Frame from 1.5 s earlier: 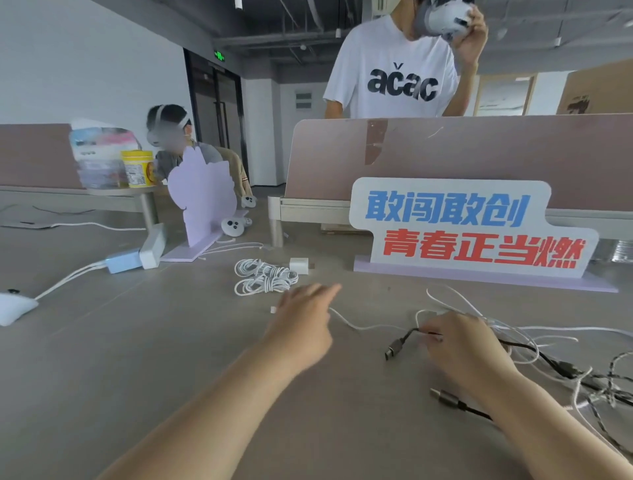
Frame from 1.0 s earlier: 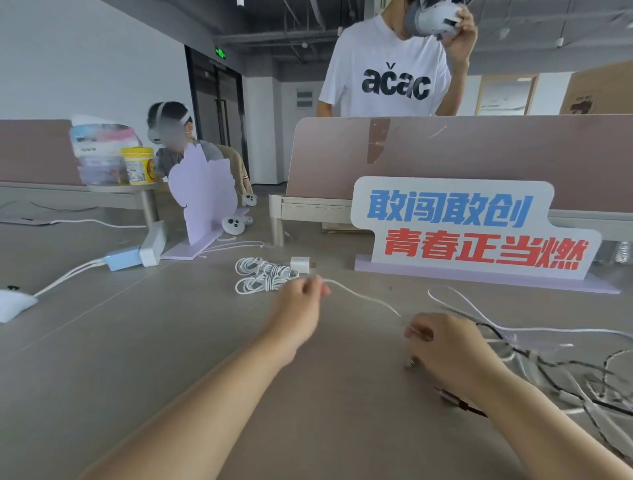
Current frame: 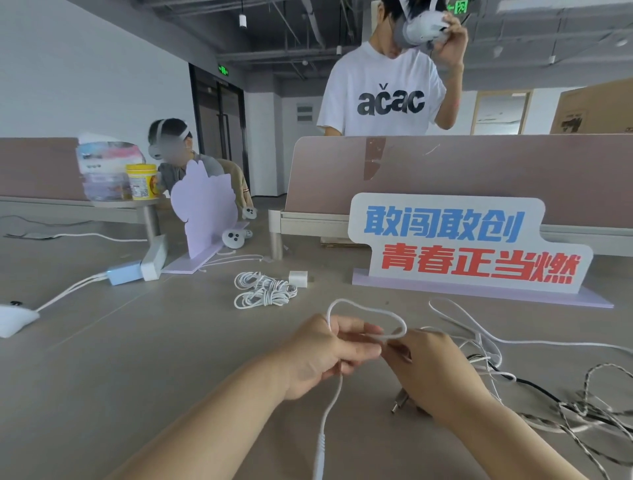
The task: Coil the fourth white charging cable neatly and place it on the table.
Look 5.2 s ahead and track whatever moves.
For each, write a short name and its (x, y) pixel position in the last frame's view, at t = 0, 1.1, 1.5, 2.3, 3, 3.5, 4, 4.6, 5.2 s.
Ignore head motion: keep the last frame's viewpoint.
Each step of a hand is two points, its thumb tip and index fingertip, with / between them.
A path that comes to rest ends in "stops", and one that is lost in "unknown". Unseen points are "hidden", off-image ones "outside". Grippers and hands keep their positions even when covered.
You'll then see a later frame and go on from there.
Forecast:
white charging cable: (376, 313) (360, 304) (308, 294) (344, 322) (342, 318) (335, 284) (345, 297) (340, 304) (310, 313)
left hand: (378, 351)/(383, 338) (378, 307)/(380, 344) (303, 279)/(313, 289) (333, 297)/(335, 311) (340, 310)/(326, 325) (317, 307)/(323, 283) (325, 303)/(328, 313) (336, 280)/(357, 299) (275, 286)/(271, 277)
right hand: (378, 337)/(403, 365) (379, 337)/(385, 358) (406, 354)/(417, 370) (361, 355)/(362, 333) (369, 321)/(351, 327) (418, 342)/(449, 278) (381, 286)/(378, 300) (345, 324)/(341, 335) (354, 326)/(376, 355)

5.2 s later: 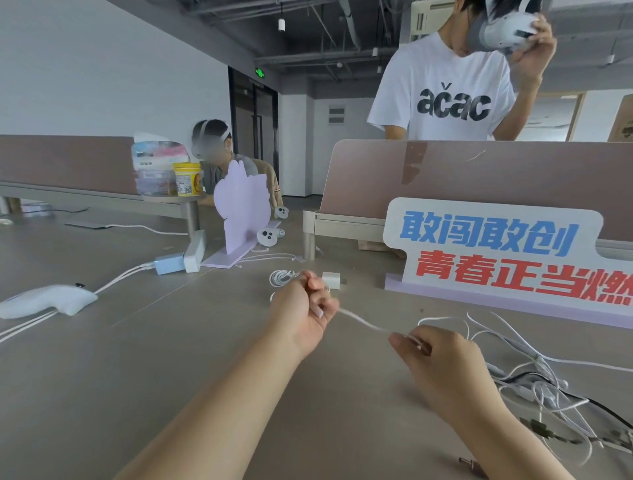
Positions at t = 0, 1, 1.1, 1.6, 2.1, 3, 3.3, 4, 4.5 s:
white charging cable: (348, 315) (400, 345) (393, 327) (340, 323) (383, 342) (337, 306) (348, 345) (386, 331) (387, 338)
left hand: (314, 286)/(313, 277) (416, 340)/(422, 380) (401, 312)/(413, 358) (324, 268)/(344, 289) (384, 293)/(389, 347) (320, 266)/(346, 278) (343, 279)/(351, 304) (410, 320)/(420, 361) (402, 311)/(401, 367)
right hand: (393, 331)/(416, 363) (401, 321)/(418, 344) (408, 316)/(421, 345) (387, 329)/(409, 356) (388, 342)/(401, 343) (395, 333)/(417, 361) (391, 334)/(406, 347) (405, 327)/(413, 356) (465, 303)/(454, 309)

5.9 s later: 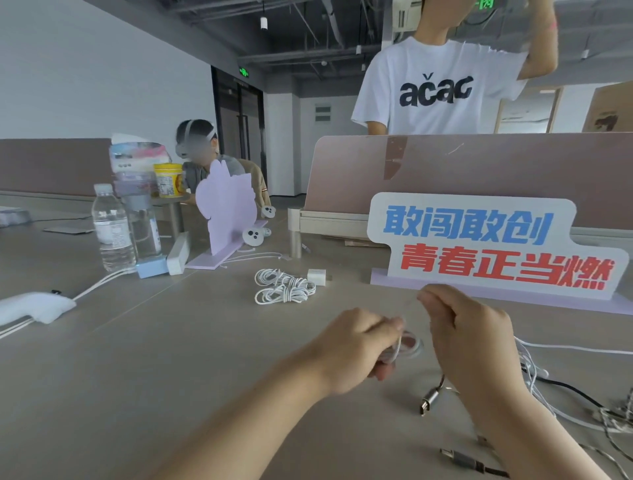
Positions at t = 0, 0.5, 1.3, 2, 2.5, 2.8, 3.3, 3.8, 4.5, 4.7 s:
white charging cable: (401, 346) (368, 316) (369, 311) (389, 320) (342, 300) (365, 323) (399, 318) (371, 306) (375, 305) (380, 304)
left hand: (397, 316)/(394, 356) (344, 305)/(371, 292) (358, 314)/(379, 308) (359, 301)/(389, 295) (335, 282)/(331, 317) (363, 304)/(365, 338) (396, 300)/(400, 305) (366, 296)/(366, 324) (369, 289)/(387, 297) (378, 295)/(398, 301)
right hand: (424, 295)/(417, 300) (382, 340)/(376, 351) (385, 326)/(377, 328) (385, 328)/(400, 353) (346, 340)/(373, 364) (368, 337)/(389, 343) (398, 312)/(406, 339) (369, 319)/(370, 327) (374, 297)/(379, 311) (387, 291)/(381, 314)

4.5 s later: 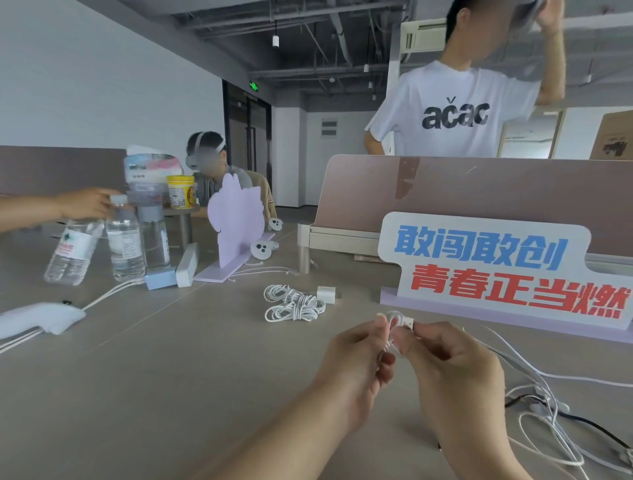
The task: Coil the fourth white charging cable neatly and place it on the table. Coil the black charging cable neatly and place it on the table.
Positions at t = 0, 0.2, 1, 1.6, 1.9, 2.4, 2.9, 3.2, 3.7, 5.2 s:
white charging cable: (394, 332) (397, 330) (416, 332) (415, 346) (409, 350) (414, 354) (350, 332) (298, 361) (284, 322) (327, 343)
black charging cable: (574, 418) (574, 418) (574, 418) (574, 418) (574, 418) (574, 418) (574, 418) (574, 418) (574, 418) (421, 314)
left hand: (385, 314)/(405, 323) (395, 321)/(416, 328) (408, 327)/(427, 351) (400, 328)/(425, 330) (399, 333)/(402, 330) (402, 339)/(407, 358) (355, 317)/(361, 318) (301, 335)/(298, 335) (273, 316)/(277, 313) (303, 301)/(305, 304)
right hand: (394, 325)/(399, 340) (406, 318)/(400, 342) (413, 343)/(401, 349) (410, 334)/(411, 323) (417, 335)/(391, 331) (438, 335)/(432, 331) (373, 342)/(365, 343) (331, 352)/(328, 342) (317, 315)/(319, 307) (475, 358)/(468, 366)

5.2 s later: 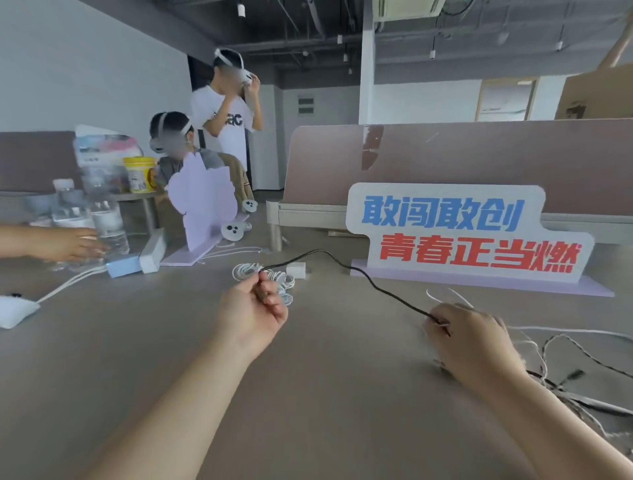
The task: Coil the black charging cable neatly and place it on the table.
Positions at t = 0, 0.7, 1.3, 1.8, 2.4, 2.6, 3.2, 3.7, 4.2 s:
black charging cable: (356, 270) (342, 299) (362, 364) (325, 299) (342, 305) (339, 303) (271, 284) (310, 310) (358, 350)
left hand: (265, 274)/(265, 277) (297, 277)/(301, 279) (399, 319)/(392, 344) (317, 295)/(331, 294) (374, 301)/(377, 302) (355, 285)/(357, 316) (256, 255)/(273, 272) (331, 283)/(323, 297) (383, 366)/(364, 350)
right hand: (432, 316)/(426, 324) (417, 341)/(417, 352) (414, 320)/(395, 298) (437, 331)/(426, 322) (384, 326)/(380, 337) (375, 330)/(373, 341) (454, 333)/(436, 331) (395, 341)/(388, 344) (401, 311)/(403, 323)

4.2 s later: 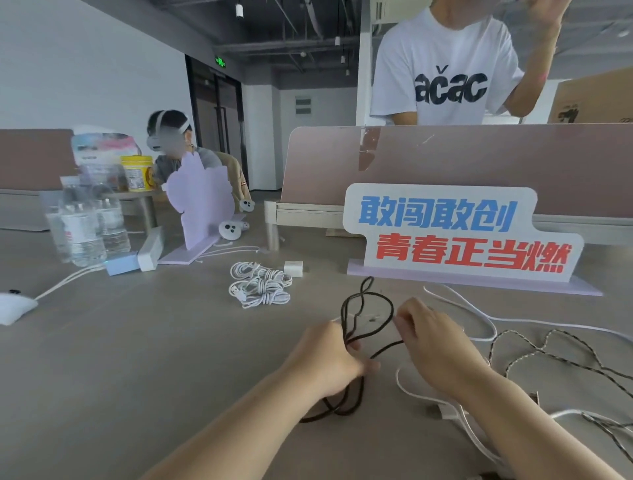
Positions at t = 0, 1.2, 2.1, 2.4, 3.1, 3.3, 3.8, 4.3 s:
black charging cable: (354, 346) (267, 288) (294, 298) (262, 286) (317, 303) (350, 328) (352, 319) (362, 331)
left hand: (378, 362)/(360, 346) (269, 272)/(277, 276) (305, 270)/(308, 283) (261, 261)/(270, 270) (331, 287)/(336, 295) (368, 311)/(373, 325) (369, 308)/(351, 307) (300, 280)/(315, 295)
right hand: (397, 309)/(399, 320) (403, 306)/(407, 277) (401, 341)/(403, 349) (401, 336)/(408, 342) (406, 311)/(401, 302) (370, 324)/(358, 342) (400, 310)/(383, 321) (469, 319)/(470, 290)

